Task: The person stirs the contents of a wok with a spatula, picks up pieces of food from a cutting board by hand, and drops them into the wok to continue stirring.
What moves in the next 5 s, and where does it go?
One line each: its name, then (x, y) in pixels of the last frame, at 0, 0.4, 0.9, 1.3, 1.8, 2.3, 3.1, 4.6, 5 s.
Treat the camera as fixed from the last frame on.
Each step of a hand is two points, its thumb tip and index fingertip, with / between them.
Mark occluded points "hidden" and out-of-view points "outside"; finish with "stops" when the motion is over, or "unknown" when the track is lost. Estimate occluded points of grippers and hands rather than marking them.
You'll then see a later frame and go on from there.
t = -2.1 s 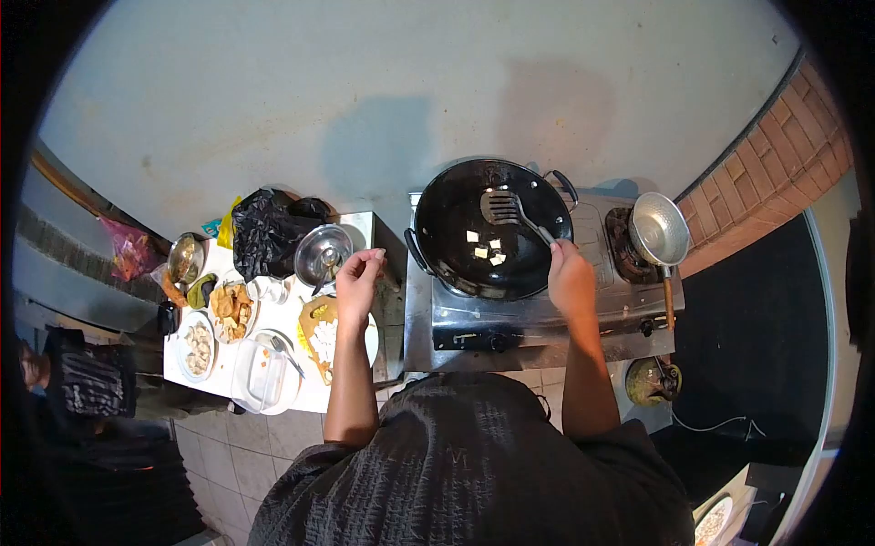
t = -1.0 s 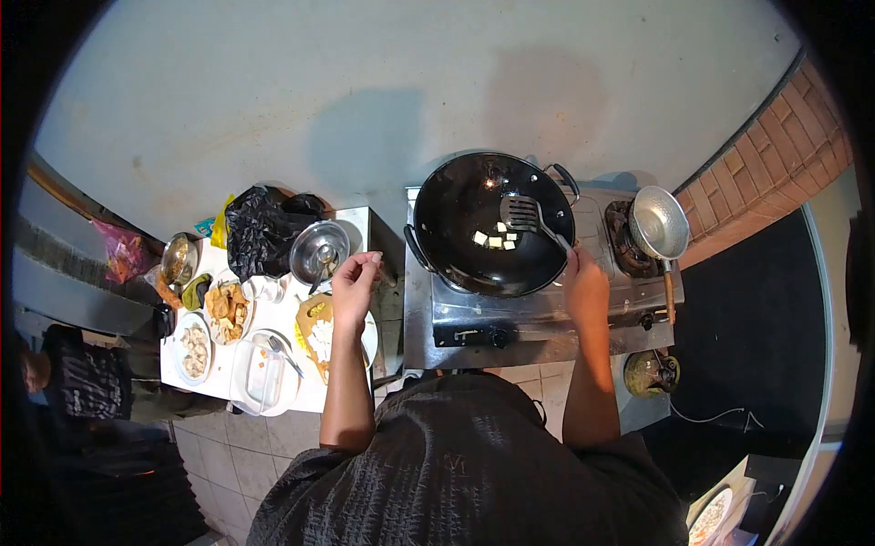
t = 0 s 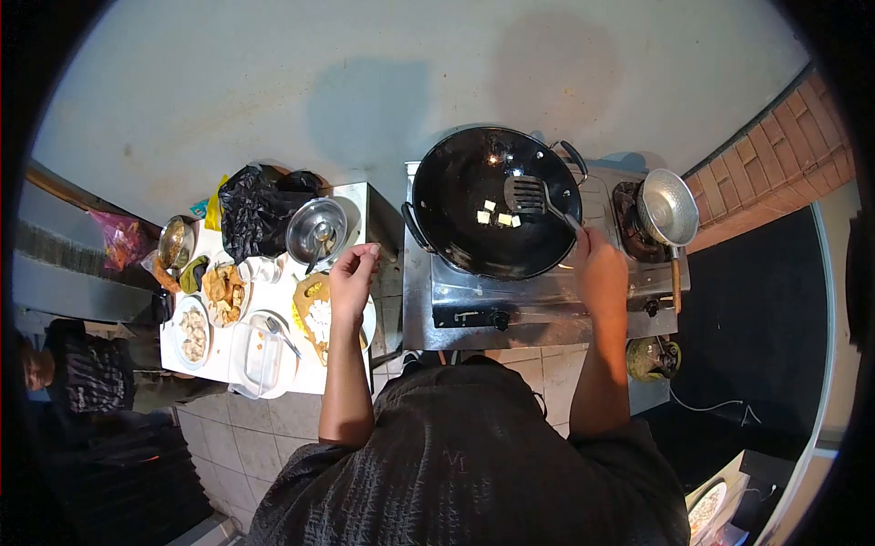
slotted spatula with grey handle: (545, 205) (529, 214) (532, 225) (529, 217) (526, 218) (515, 221) (524, 211) (546, 206) (544, 200)
right hand: (584, 232)/(584, 240) (569, 234)/(572, 244) (585, 251)/(584, 254) (569, 237)/(570, 250) (567, 236)/(568, 247) (568, 243)/(566, 251) (561, 234)/(562, 242) (586, 233)/(585, 239) (578, 231)/(580, 230)

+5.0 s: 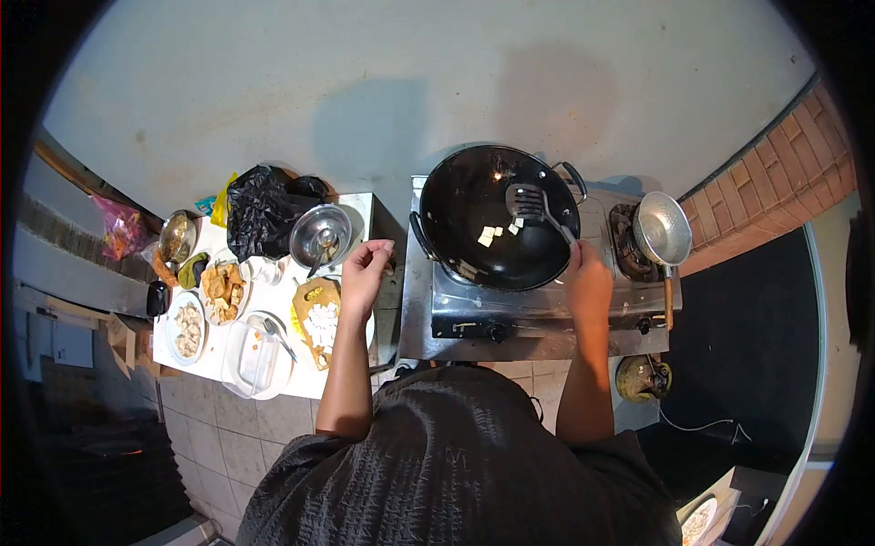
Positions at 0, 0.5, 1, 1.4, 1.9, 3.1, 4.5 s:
slotted spatula with grey handle: (545, 216) (526, 223) (515, 227) (514, 226) (522, 212) (549, 217) (531, 208)
left hand: (389, 245)/(391, 246) (386, 246)/(389, 246) (381, 254)/(385, 254) (380, 261)/(384, 260) (393, 253)/(395, 253) (412, 233)/(411, 236) (412, 230)/(408, 240)
right hand: (576, 245)/(578, 246) (563, 253)/(565, 251) (551, 263)/(554, 261) (548, 269)/(552, 265) (556, 251)/(559, 248) (580, 250)/(580, 246) (565, 228)/(563, 229)

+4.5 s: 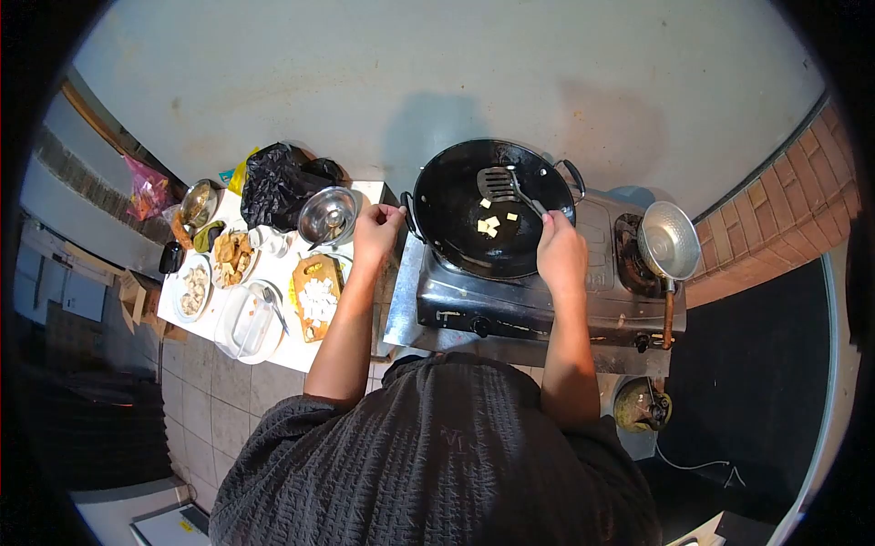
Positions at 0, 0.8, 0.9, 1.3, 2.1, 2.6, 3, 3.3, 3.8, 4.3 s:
slotted spatula with grey handle: (517, 194) (507, 205) (502, 206) (533, 200) (520, 212) (531, 207) (511, 227) (499, 227) (535, 215) (509, 213)
right hand: (550, 215)/(550, 219) (551, 218)/(550, 230) (554, 221)/(551, 231) (563, 218)/(563, 227) (565, 235)/(563, 239) (561, 230)/(560, 236) (551, 237)/(552, 251) (554, 246)/(551, 257) (569, 238)/(568, 241) (548, 232)/(547, 239)

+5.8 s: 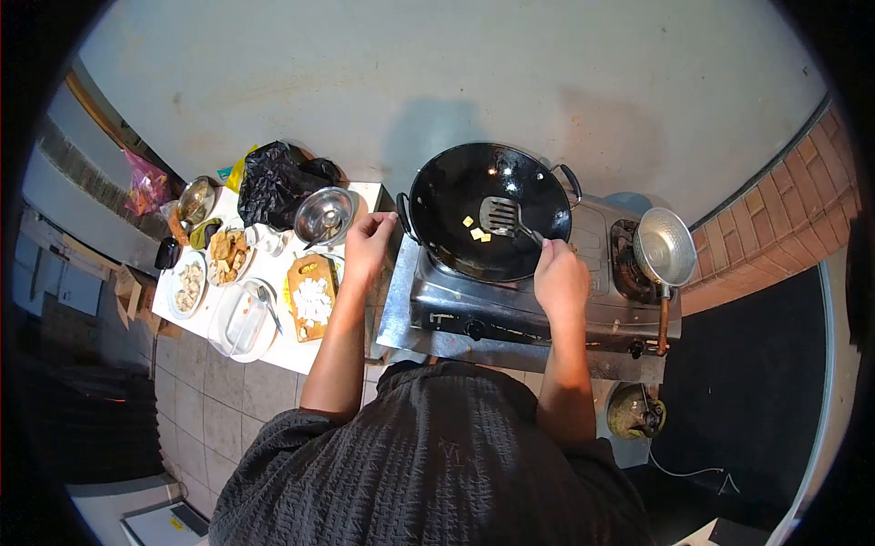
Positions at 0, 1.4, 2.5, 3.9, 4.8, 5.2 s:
slotted spatula with grey handle: (518, 225) (515, 212) (500, 213) (533, 208) (517, 192) (490, 214)
right hand: (548, 241)/(550, 255) (547, 236)/(548, 239) (539, 236)/(540, 237) (564, 241)/(566, 241) (546, 209)/(549, 210) (528, 223)/(531, 220)

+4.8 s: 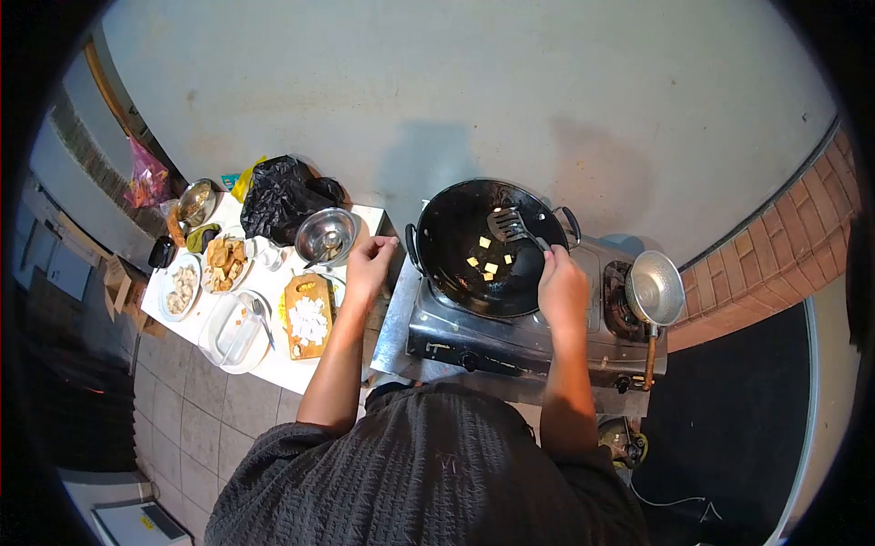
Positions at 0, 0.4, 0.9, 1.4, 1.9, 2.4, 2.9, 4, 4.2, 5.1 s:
slotted spatula with grey handle: (524, 233) (497, 252) (540, 237) (537, 245) (516, 258) (526, 243) (520, 258) (528, 252) (518, 264) (500, 242)
right hand: (550, 251)/(552, 251) (533, 263)/(535, 260) (576, 253)/(576, 252) (571, 260)/(570, 263) (564, 283)/(561, 280) (559, 273)/(558, 270) (557, 274)/(554, 276) (565, 277)/(563, 275) (563, 281)/(560, 280) (548, 267)/(546, 265)

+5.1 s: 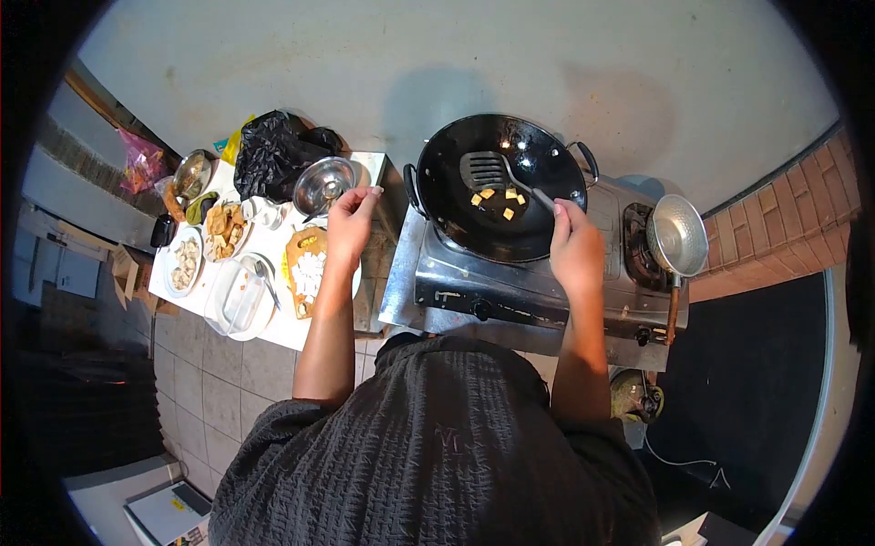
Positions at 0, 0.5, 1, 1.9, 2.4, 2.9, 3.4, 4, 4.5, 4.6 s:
slotted spatula with grey handle: (509, 179) (530, 186) (531, 183) (514, 216) (508, 223) (507, 219) (514, 222) (520, 223) (509, 221) (517, 216)
small tofu cube: (476, 199) (476, 199) (476, 199) (488, 230) (474, 232) (473, 226) (472, 224) (482, 222) (471, 217) (478, 211)
small tofu cube: (487, 192) (479, 200) (479, 200) (479, 221) (462, 224) (462, 220) (464, 224) (471, 226) (460, 217) (470, 212)
small tofu cube: (510, 194) (507, 194) (492, 190) (481, 213) (476, 226) (475, 224) (481, 231) hidden hidden hidden
left hand: (377, 191)/(379, 196) (383, 195)/(385, 200) (383, 195)/(385, 201) (381, 197)/(384, 202) (384, 198)/(386, 203) (380, 201)/(383, 205) stops
right hand: (564, 207)/(562, 204) (569, 209)/(567, 210) (575, 210)/(572, 209) (563, 232)/(563, 243) (568, 232)/(567, 238) (569, 221)/(570, 234) (579, 214)/(583, 222) (585, 208)/(590, 217) (572, 211)/(576, 224) (573, 210)/(577, 223)

